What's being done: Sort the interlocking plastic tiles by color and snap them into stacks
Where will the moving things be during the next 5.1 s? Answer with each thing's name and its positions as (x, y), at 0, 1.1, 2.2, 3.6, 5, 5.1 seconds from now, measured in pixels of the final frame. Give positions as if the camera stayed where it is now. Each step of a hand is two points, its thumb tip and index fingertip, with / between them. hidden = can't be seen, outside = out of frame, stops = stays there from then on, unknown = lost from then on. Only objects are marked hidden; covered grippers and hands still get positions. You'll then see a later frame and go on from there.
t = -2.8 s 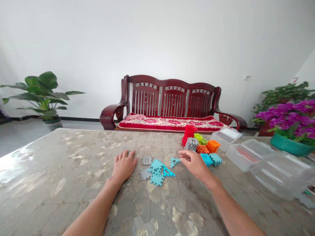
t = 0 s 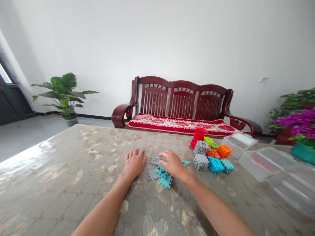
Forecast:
gray square tile with window holes: (155, 161) (163, 149) (174, 150) hidden hidden hidden
solid gray square tile: (153, 174) (153, 174) (153, 174) (149, 170) (201, 153) (201, 153)
right hand: (161, 162)/(158, 157) (165, 153)/(160, 151) (176, 154)/(175, 141) (149, 174)/(150, 168) (204, 159)/(197, 145) (206, 160)/(199, 146)

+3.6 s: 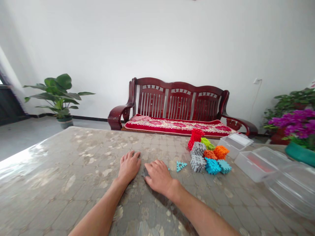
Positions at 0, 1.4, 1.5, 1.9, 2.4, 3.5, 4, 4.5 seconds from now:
solid gray square tile: (146, 173) (198, 154) (198, 154) (199, 159) stops
teal triangular tile: (181, 166) (181, 166) (181, 166) (181, 166) (180, 172) (177, 171) (224, 157) (225, 163)
right hand: (145, 178)/(146, 171) (201, 160)/(194, 146) (203, 161)/(196, 148) (188, 168)/(178, 162) (187, 175)/(180, 169) (183, 175)/(182, 175) (230, 161)/(228, 162) (234, 168)/(231, 170)

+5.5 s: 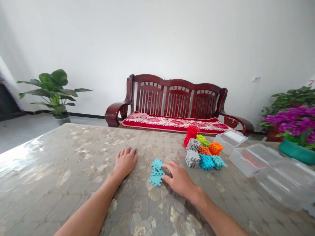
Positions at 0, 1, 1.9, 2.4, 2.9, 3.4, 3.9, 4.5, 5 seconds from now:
teal triangular tile: (218, 159) hidden (216, 158) (197, 156) (175, 173) (178, 171) (181, 170) stops
teal triangular tile: (159, 173) (219, 157) (217, 159) (192, 156) (169, 171) (168, 170) hidden hidden (174, 170)
solid teal square tile: (156, 179) (156, 179) (156, 179) (156, 179) (156, 179) (156, 179) (156, 177) (157, 177) (218, 156)
right hand: (163, 176)/(160, 169) (216, 156)/(214, 154) (223, 163)/(222, 161) (202, 161)/(201, 158) (176, 177)/(171, 170) (173, 177)/(167, 174) (158, 182)/(158, 176) (159, 185)/(157, 172) (219, 158)/(223, 153)

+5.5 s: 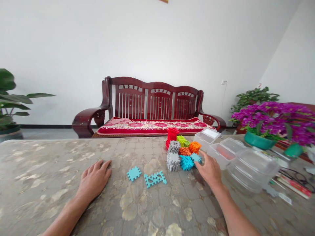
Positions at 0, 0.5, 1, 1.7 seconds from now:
right hand: (197, 161)/(200, 152) (197, 162)/(198, 154) (196, 161)/(198, 154) (171, 167)/(167, 163)

